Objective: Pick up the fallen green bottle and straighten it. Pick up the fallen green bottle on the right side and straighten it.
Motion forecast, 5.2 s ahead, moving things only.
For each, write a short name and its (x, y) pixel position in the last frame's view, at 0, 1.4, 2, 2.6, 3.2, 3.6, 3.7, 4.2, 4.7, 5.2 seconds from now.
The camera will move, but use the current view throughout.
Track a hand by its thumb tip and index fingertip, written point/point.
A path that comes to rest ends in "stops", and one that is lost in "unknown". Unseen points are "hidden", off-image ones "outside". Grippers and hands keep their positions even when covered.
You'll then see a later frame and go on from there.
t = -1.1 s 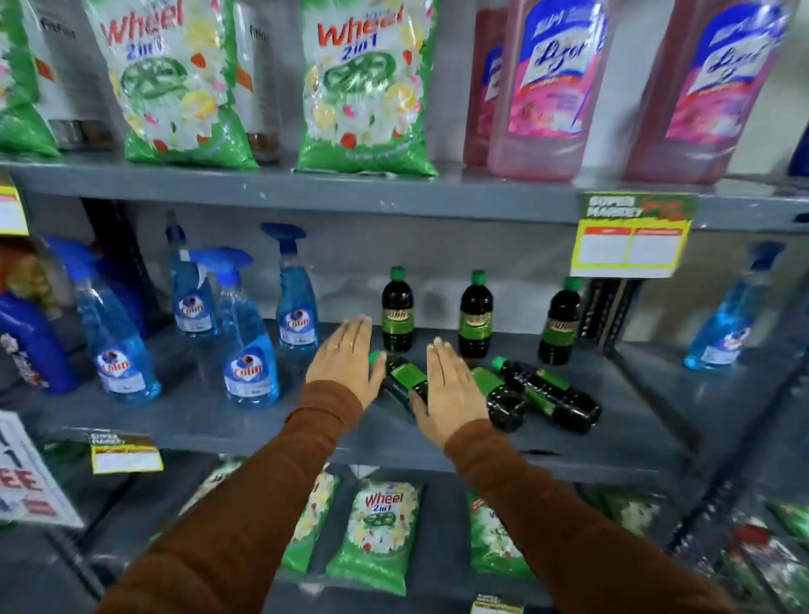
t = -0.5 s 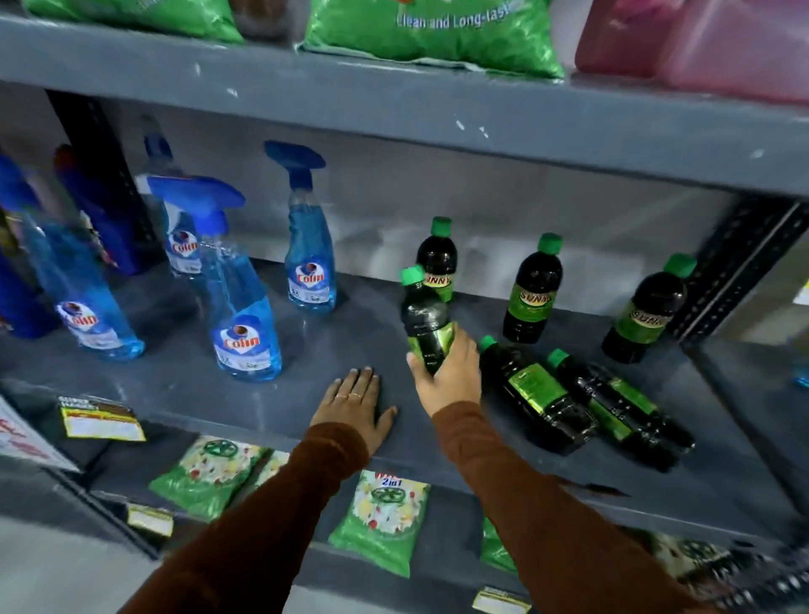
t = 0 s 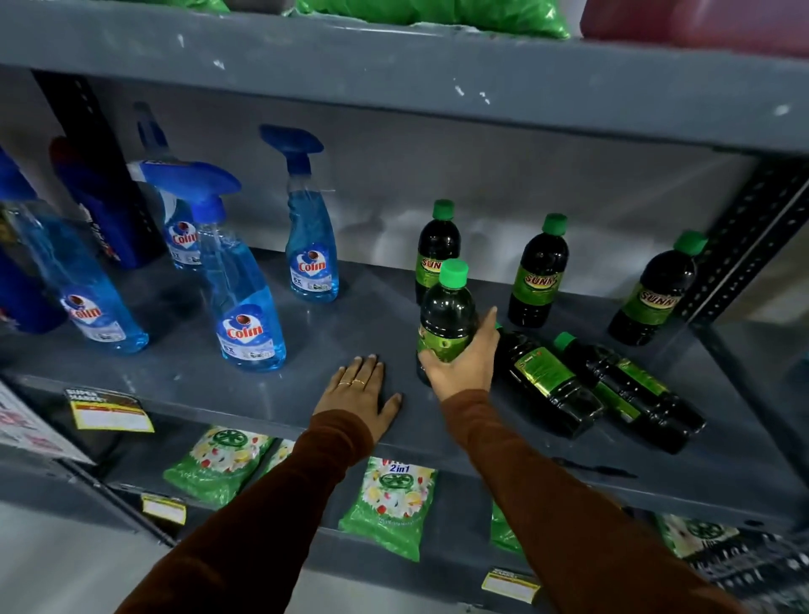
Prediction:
dark Sunny bottle with green cap: (447, 324) (421, 359) (417, 370) stops
dark Sunny bottle with green cap: (546, 379) (546, 379) (554, 383) (539, 347) (537, 350) (537, 349) (546, 356) (566, 389) stops
dark Sunny bottle with green cap: (632, 392) (632, 392) (632, 392) (632, 392) (632, 392) (632, 392) (632, 392) (632, 392) (643, 398) (617, 358)
left hand: (400, 395)/(380, 353) (401, 461)/(370, 378) (402, 459)/(369, 378) (405, 456)/(369, 378) (407, 456)/(369, 378) (414, 458)/(370, 383) (411, 454)/(371, 384) (398, 444)/(371, 391) (421, 458)/(371, 392) (425, 456)/(367, 392)
right hand: (418, 349)/(488, 311) (399, 418)/(422, 377) (485, 406)/(519, 349) (501, 365)/(567, 352) (500, 381)/(582, 355) (501, 399)/(541, 368) (509, 409)/(542, 374) (529, 447)/(553, 407) (612, 443)/(610, 398) (625, 412)/(663, 376)

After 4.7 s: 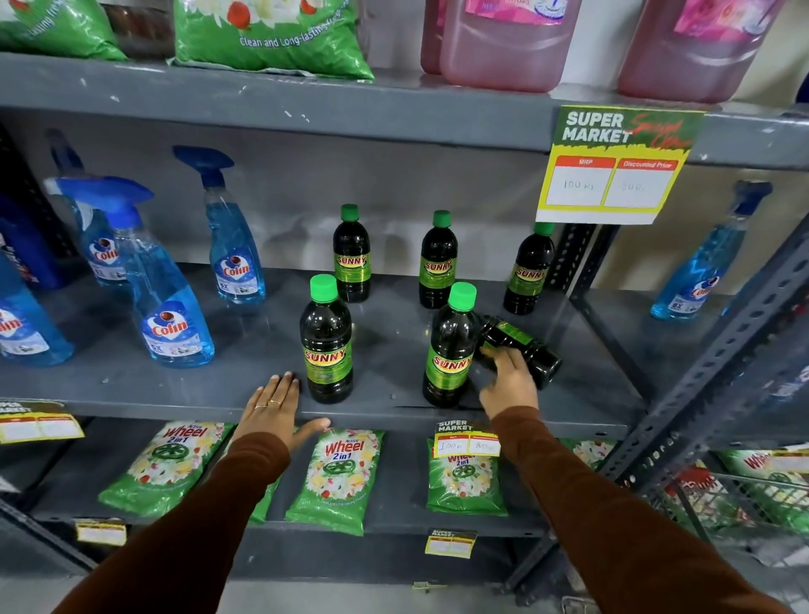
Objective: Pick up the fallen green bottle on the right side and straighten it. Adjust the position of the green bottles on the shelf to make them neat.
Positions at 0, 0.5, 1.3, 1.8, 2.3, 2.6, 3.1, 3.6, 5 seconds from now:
dark Sunny bottle with green cap: (518, 349) (501, 322) (541, 325) (539, 330) (561, 351) (566, 355) stops
left hand: (334, 414)/(295, 372) (335, 409)/(291, 373) (338, 409)/(292, 373) (341, 412)/(292, 374) (336, 409)/(293, 371) (330, 410)/(294, 370) (294, 360)/(298, 374) (261, 355)/(295, 367) (397, 352)/(430, 367)
right hand: (492, 385)/(490, 350) (505, 362)/(530, 329) (505, 346)/(576, 337) (508, 361)/(549, 349) (520, 382)/(563, 372) (525, 385)/(566, 375) (444, 413)/(477, 386) (344, 360)/(353, 364) (480, 357)/(460, 369)

